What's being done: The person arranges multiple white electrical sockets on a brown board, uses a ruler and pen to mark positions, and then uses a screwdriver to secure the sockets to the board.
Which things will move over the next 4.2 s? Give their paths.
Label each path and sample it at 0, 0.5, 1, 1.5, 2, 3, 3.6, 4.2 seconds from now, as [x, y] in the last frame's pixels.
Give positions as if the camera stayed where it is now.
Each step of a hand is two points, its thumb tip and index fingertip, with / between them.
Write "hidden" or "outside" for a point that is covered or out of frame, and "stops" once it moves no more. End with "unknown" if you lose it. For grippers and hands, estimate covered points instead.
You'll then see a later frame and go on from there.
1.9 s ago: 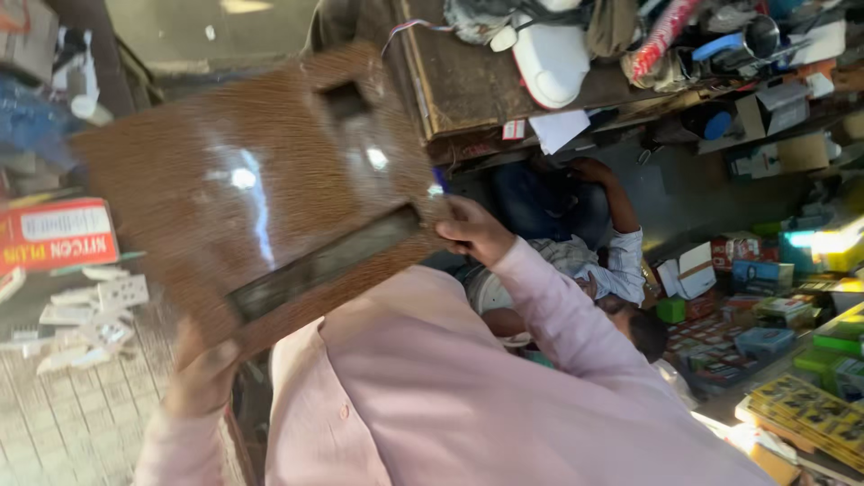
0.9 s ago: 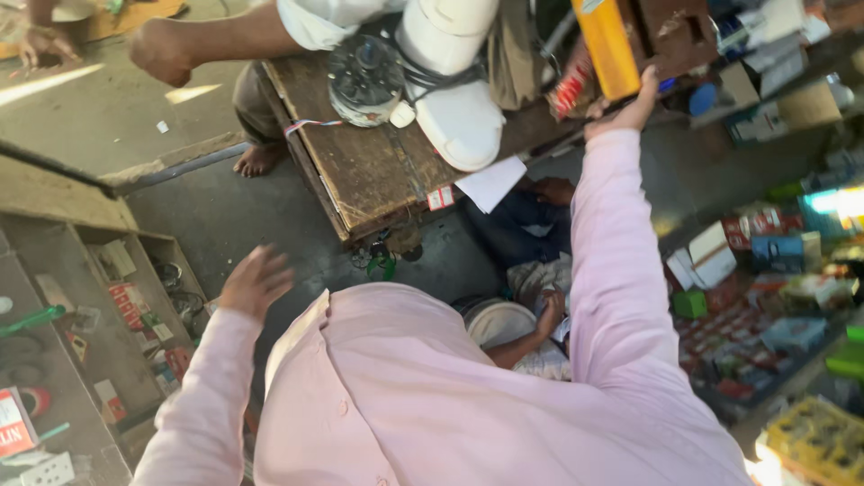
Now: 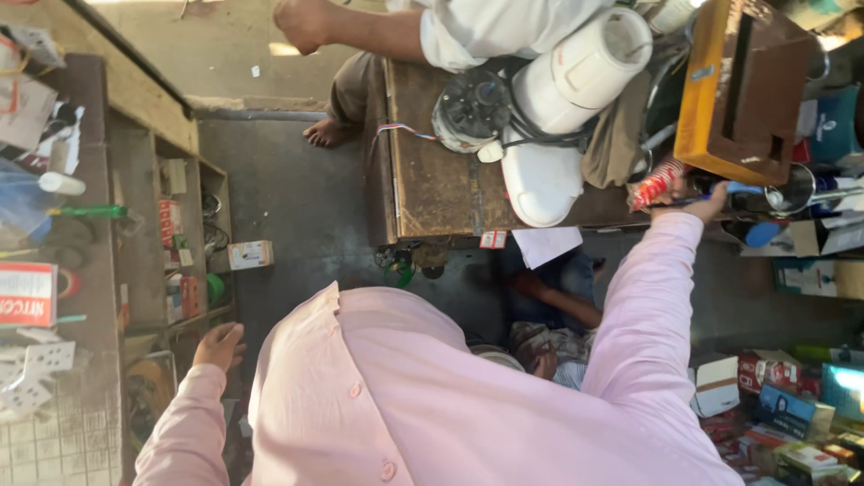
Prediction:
pen with blue cap: [740, 188] [305, 289] outside outside outside outside outside outside
left hand: [244, 319]/[241, 316] [235, 389]/[241, 379] outside outside outside outside outside outside
right hand: [735, 175]/[694, 173] [327, 265]/[298, 261] [183, 425]/[169, 436] outside [93, 473]/[85, 472] [115, 428]/[105, 433] [81, 398]/[18, 364] outside

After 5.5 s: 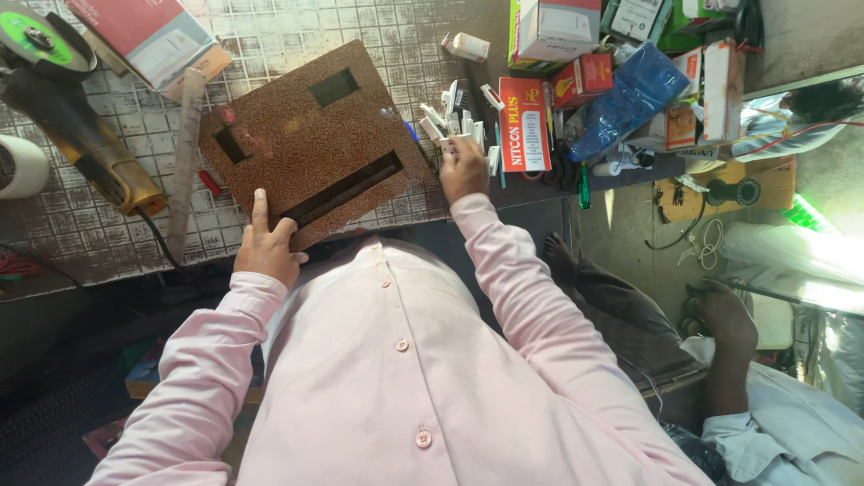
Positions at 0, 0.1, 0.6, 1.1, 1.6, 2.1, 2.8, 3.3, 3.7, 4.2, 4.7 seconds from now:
white socket: [456, 144] [458, 146] [382, 174] [317, 209] [311, 213] [310, 211] stops
white socket: [477, 173] [477, 173] [477, 173] [477, 173] [477, 173] [488, 168] [428, 159] [394, 156] [399, 162] stops
white switch: hidden hidden hidden hidden hidden hidden hidden hidden [476, 146] [374, 180] [324, 202]
left hand: [304, 262]/[295, 229] [305, 262]/[295, 229] [330, 235]/[287, 192] [335, 227]/[307, 185] [323, 233]/[300, 196] [350, 227]/[323, 187] [356, 229]/[348, 209] [353, 233]/[346, 212] [353, 233]/[344, 207] [336, 231]/[297, 191] [334, 224]/[315, 187]
right hand: [444, 148]/[448, 130] [456, 154]/[473, 131] [397, 160]/[378, 149] [340, 206]/[337, 189] [371, 189]/[370, 176] [477, 174]/[496, 153] [412, 177]/[445, 160] [386, 167]/[396, 157] [460, 144]/[483, 127] [383, 175]/[388, 162] [334, 183]/[339, 182]

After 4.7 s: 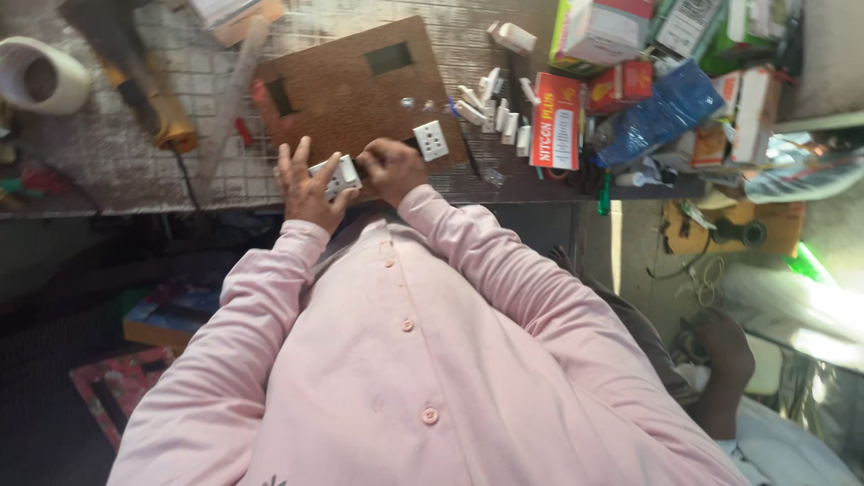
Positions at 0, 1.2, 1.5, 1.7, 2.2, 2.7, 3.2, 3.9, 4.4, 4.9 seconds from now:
white switch: hidden [382, 161] [359, 163] stops
white switch: hidden hidden hidden hidden [496, 117] [457, 130] [374, 156] stops
white switch: hidden hidden hidden hidden hidden hidden hidden [495, 120] [388, 155] [387, 157]
left hand: [354, 195]/[341, 156] [356, 192]/[335, 155] [357, 191]/[336, 153] [368, 195]/[341, 147] [376, 191]/[355, 150] [382, 190]/[360, 147] [380, 184]/[365, 147] [384, 186]/[366, 147] [389, 188]/[372, 144] [392, 183]/[376, 144]
right hand: [362, 153]/[367, 153] [386, 173]/[389, 161] [360, 175]/[367, 166] [385, 150]/[389, 145] [477, 120]/[492, 96] [452, 136]/[461, 127] [373, 164]/[382, 144] [472, 116]/[488, 106] [391, 180]/[390, 147] [466, 95]/[476, 79]

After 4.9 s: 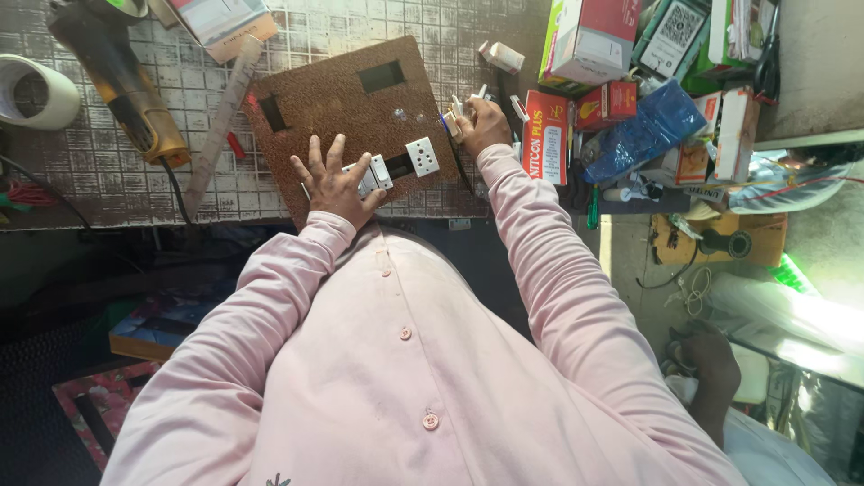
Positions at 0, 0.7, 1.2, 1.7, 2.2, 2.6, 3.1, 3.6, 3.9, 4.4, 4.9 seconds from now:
speckled brown switchboard box: [351, 131] [351, 131] [351, 131] [351, 131] [351, 131] [351, 131] [351, 131] [351, 131] [351, 131] [357, 138] [359, 149]
pen with blue cap: [456, 153] [456, 153] [456, 153] [456, 153] [460, 157] [463, 159] [466, 162] [462, 144] [472, 149] [454, 199] [445, 107]
steel ruler: [220, 127] [220, 127] [220, 127] [220, 127] [220, 127] [220, 127] [227, 108] [234, 97] [280, 50] [270, 96] [323, 195]
white socket: [322, 194] [322, 194] [322, 194] [322, 194] [322, 194] [322, 194] [322, 194] [322, 194] [322, 194] [335, 209] [416, 191]
white socket: [423, 157] [423, 157] [423, 157] [423, 157] [423, 157] [423, 157] [423, 157] [423, 157] [423, 157] [419, 144] [389, 85]
white switch: [340, 185] [340, 185] [340, 185] [340, 185] [340, 185] [340, 185] [340, 185] [340, 185] [340, 185] [349, 195] [410, 170]
white switch: [353, 181] [353, 181] [353, 181] [353, 181] [353, 181] [353, 181] [353, 181] [353, 181] [353, 181] [360, 186] [407, 157]
white switch: [366, 176] [366, 176] [366, 176] [366, 176] [366, 176] [366, 176] [366, 176] [366, 176] [366, 176] [371, 179] [404, 145]
white switch: [381, 171] [381, 171] [381, 171] [381, 171] [381, 171] [381, 171] [381, 171] [381, 171] [381, 171] [381, 170] [401, 132]
white switch: [459, 111] [419, 142] [393, 167] hidden hidden hidden [390, 167] [390, 167] [390, 167] [390, 162] [397, 119]
white switch: hidden hidden [454, 142] [468, 132] [402, 162] [404, 159] [402, 162] [402, 162] [402, 162] [401, 153] [393, 106]
left hand: [384, 197]/[369, 158] [383, 194]/[370, 156] [402, 193]/[385, 143] [419, 184]/[412, 164] [401, 184]/[394, 145] [404, 182]/[394, 147] [277, 126]/[247, 100] [230, 130]/[208, 111] [252, 74]/[251, 80] [270, 134]/[246, 108] [322, 232]/[304, 209]
right hand: [457, 111]/[467, 96] [405, 150]/[425, 139] [463, 130]/[469, 126] [463, 134]/[475, 125] [411, 166]/[414, 164] [408, 168]/[412, 166] [457, 175]/[460, 153] [456, 174]/[474, 157] [461, 174]/[474, 171] [425, 172]/[435, 168] [415, 95]/[419, 75]

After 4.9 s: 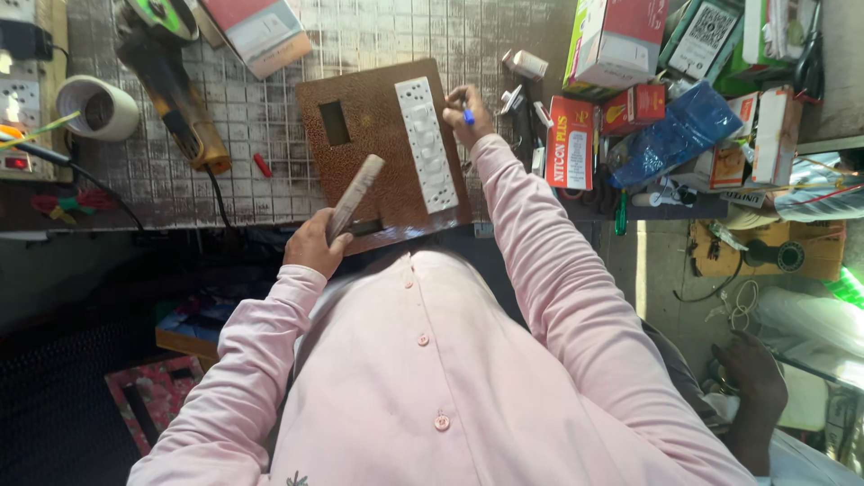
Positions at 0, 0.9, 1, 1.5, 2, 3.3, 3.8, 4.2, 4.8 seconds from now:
pen with blue cap: [464, 111] [502, 205] [498, 206] [487, 210] [469, 157] [423, 98] [429, 103] [498, 147] [474, 210]
steel ruler: [351, 200] [397, 159] [397, 160] [406, 157] stops
left hand: [349, 236]/[333, 214] [391, 194]/[396, 153] [406, 208]/[389, 152] [423, 204]/[398, 148] [428, 208]/[401, 148] [428, 210]/[403, 152] [428, 210]/[404, 152] [432, 162]/[410, 106] [434, 199]/[433, 101]
right hand: [439, 104]/[444, 84] [476, 187]/[483, 175] [474, 188]/[480, 177] [472, 190]/[476, 177] [462, 142]/[458, 125] [411, 73]/[404, 62] [413, 83]/[403, 64] [479, 128]/[481, 112] [460, 195]/[471, 181]

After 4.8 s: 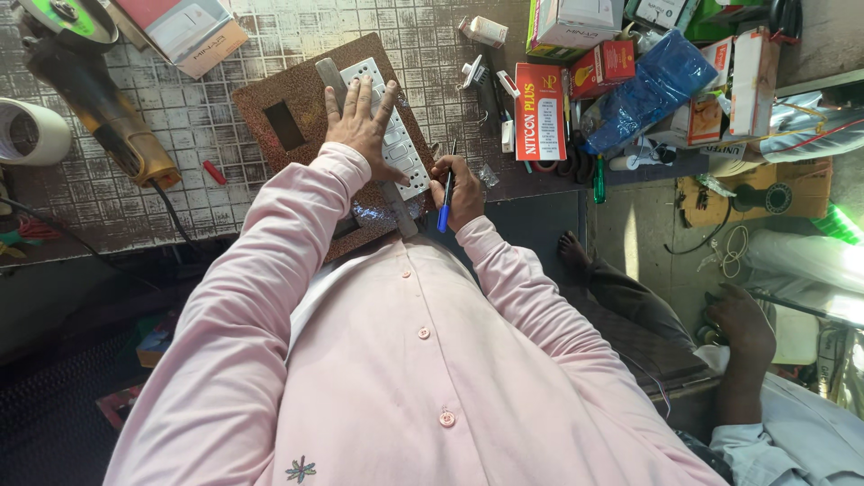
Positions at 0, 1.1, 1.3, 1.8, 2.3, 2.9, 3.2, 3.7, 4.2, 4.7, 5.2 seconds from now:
pen with blue cap: [447, 193] [414, 37] [406, 41] [404, 46] [403, 26] [373, 51] [371, 52] [455, 36] [471, 84] [445, 73] [444, 106]
left hand: [405, 185]/[390, 81] [414, 185]/[395, 82] [416, 185]/[397, 81] [417, 185]/[400, 82] [419, 184]/[402, 82] [420, 184]/[403, 88] [420, 184]/[401, 88] [418, 184]/[401, 81] [413, 183]/[389, 85] [413, 182]/[379, 85] [407, 176]/[359, 90]
right hand: [431, 178]/[441, 163] [383, 43]/[391, 41] [379, 43]/[385, 41] [378, 51]/[384, 47] [376, 35]/[378, 34] [349, 61]/[355, 57] [349, 60]/[355, 60] [424, 29]/[426, 31] [446, 77]/[450, 76] [419, 70]/[421, 70] [421, 89]/[415, 87]

